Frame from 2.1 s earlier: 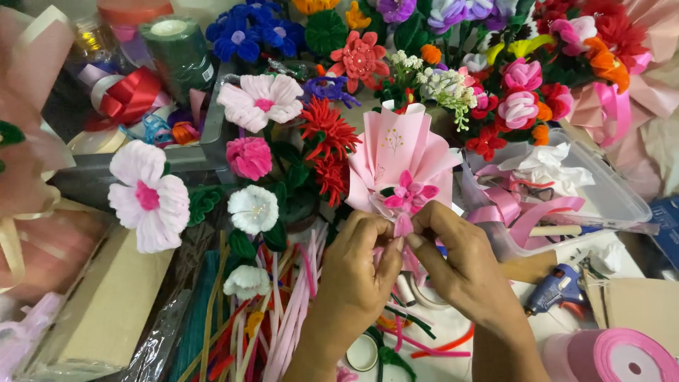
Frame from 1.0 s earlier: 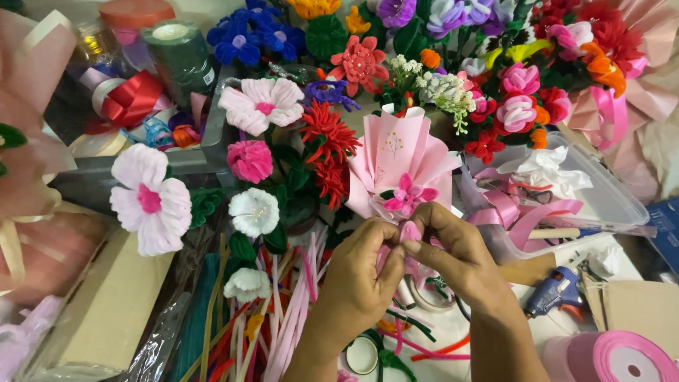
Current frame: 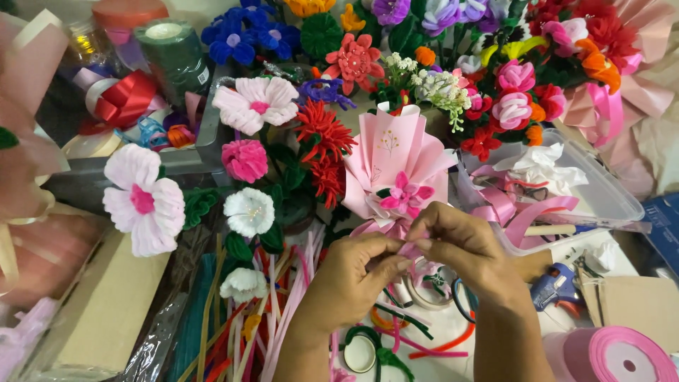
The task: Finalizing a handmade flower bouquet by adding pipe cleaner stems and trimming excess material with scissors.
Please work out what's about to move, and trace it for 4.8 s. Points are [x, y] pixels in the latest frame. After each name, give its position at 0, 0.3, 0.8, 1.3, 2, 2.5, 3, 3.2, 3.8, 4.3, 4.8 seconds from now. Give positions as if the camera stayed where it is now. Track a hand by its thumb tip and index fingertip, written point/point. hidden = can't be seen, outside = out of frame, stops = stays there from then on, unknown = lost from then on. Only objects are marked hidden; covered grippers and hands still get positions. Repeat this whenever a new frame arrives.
pink pipe cleaner petal: [410, 250] [423, 258] [421, 265] [420, 268] [416, 252] [415, 260] [419, 259] [423, 261] [422, 250] [423, 251] [412, 257]
left hand: [411, 261]/[413, 266] [423, 269]/[417, 281] [423, 274]/[409, 292] [415, 275]/[407, 292] [407, 266]/[414, 265] [409, 267]/[416, 275] [411, 268]/[400, 290] [418, 274]/[408, 292] [410, 265]/[406, 287] [411, 265]/[413, 278] [404, 268]/[409, 270]
right hand: [419, 244]/[410, 243] [438, 251]/[429, 248] [428, 254]/[420, 263] [429, 262]/[419, 269] [442, 241]/[411, 230] [419, 257]/[428, 264] [426, 254]/[443, 272] [436, 250]/[455, 273] [429, 264]/[403, 229] [435, 244]/[404, 246] [422, 244]/[439, 264]

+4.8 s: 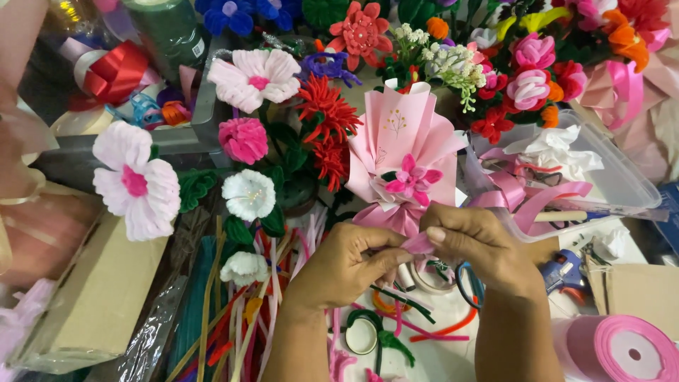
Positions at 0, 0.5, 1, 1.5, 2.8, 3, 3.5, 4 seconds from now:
pink pipe cleaner petal: [418, 244] [413, 248] [406, 246] [419, 225] outside outside [418, 371] outside
left hand: [410, 255]/[414, 257] [405, 260]/[407, 277] [402, 259]/[396, 281] [410, 243]/[420, 245] outside outside [338, 366]/[341, 354] [338, 371]/[334, 361]
right hand: [430, 231]/[447, 252] [425, 248]/[402, 233] [427, 252]/[404, 223] [496, 249]/[468, 221] [415, 380]/[406, 376] [416, 377]/outside [437, 356]/[424, 358] [385, 377]/[372, 373]

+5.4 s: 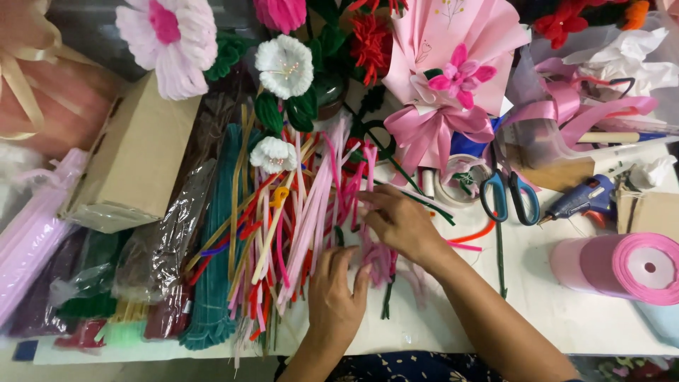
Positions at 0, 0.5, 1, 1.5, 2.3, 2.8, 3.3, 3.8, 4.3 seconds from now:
light pink pipe cleaners: [370, 178] [383, 195] [397, 203] [398, 227] [392, 237] [394, 239] [388, 249] [383, 250] [408, 258]
left hand: [368, 263]/[358, 249] [387, 229]/[367, 207] [386, 232]/[373, 203] [394, 248]/[401, 235] [391, 233]/[404, 235] [394, 238]/[403, 243] [387, 239]/[405, 235] [384, 237]/[400, 248] [397, 244]/[409, 256]
right hand: [368, 213]/[355, 196] [383, 229]/[366, 212] [400, 226]/[390, 204] [416, 240]/[418, 184] [412, 246]/[403, 207] [416, 246]/[396, 230] [410, 253]/[391, 243] [408, 261]/[389, 254] [430, 260]/[413, 254]

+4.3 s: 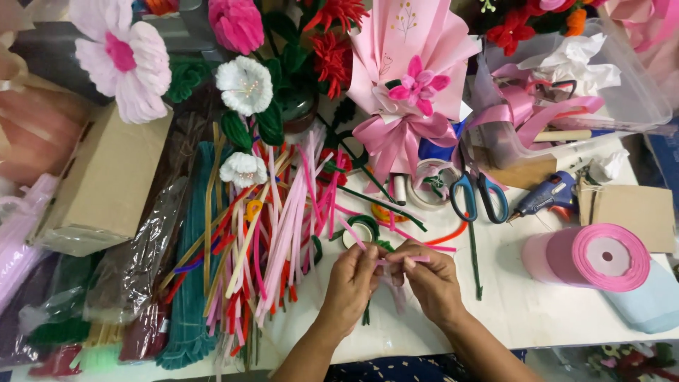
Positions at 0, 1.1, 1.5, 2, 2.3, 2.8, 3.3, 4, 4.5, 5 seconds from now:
light pink pipe cleaners: [384, 261] [402, 278] [407, 267] [407, 270] [406, 275] [404, 264] [405, 152] [416, 103] [419, 112] [411, 109]
left hand: [375, 248]/[389, 260] [406, 286]/[410, 313] [400, 287]/[403, 283] [402, 283]/[414, 296] [395, 280]/[424, 297] [403, 282]/[416, 276] [408, 179]/[408, 179] [407, 131]/[406, 135] [400, 132]/[406, 136] [393, 127]/[395, 122]
right hand: [406, 262]/[390, 257] [399, 264]/[392, 282] [418, 244]/[410, 260] [420, 248]/[410, 263] [421, 241]/[413, 260] [415, 237]/[405, 253] [407, 163]/[402, 162] [409, 121]/[409, 121] [413, 129]/[404, 112] [415, 125]/[419, 134]

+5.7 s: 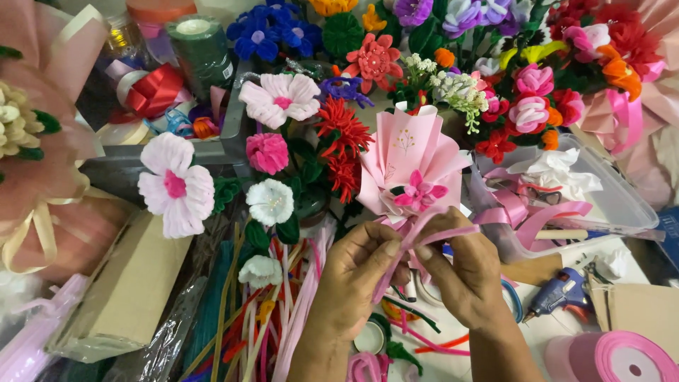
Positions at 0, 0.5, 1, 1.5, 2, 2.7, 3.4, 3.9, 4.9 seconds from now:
light pink pipe cleaners: [408, 242] [407, 251] [418, 254] [421, 265] [425, 257] [417, 258] [411, 247] [430, 244] [415, 231]
left hand: [397, 245]/[399, 243] [398, 247]/[381, 238] [405, 247]/[417, 242] [415, 256]/[430, 270] [424, 264]/[421, 265] [398, 251]/[424, 221] [399, 240]/[399, 239] [430, 256]/[428, 252] [419, 243]/[421, 243]
right hand: [419, 245]/[415, 243] [423, 250]/[411, 234] [433, 246]/[431, 245] [440, 253]/[427, 256] [427, 252]/[433, 253] [423, 246]/[431, 255] [421, 246]/[429, 247] [436, 221]/[439, 238] [424, 238]/[413, 236]

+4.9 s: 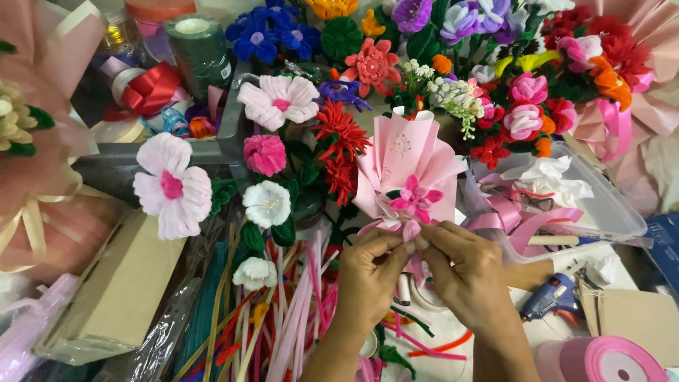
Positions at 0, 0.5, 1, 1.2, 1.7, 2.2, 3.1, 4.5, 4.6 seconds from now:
light pink pipe cleaners: [412, 233] [401, 233] [406, 251] [406, 257] [424, 261] [419, 254] [430, 269] [433, 255] [432, 255]
left hand: [416, 245]/[417, 245] [402, 244]/[409, 235] [419, 259]/[425, 268] [424, 262]/[427, 273] [425, 268]/[435, 275] [416, 271]/[413, 294] [433, 281]/[431, 297] [430, 274]/[440, 267] [427, 273]/[434, 271]
right hand: [421, 240]/[410, 238] [417, 238]/[406, 216] [424, 239]/[416, 234] [425, 245]/[416, 246] [435, 239]/[432, 243] [444, 246]/[426, 230] [431, 267]/[428, 272] [433, 254]/[405, 228] [433, 254]/[404, 237]

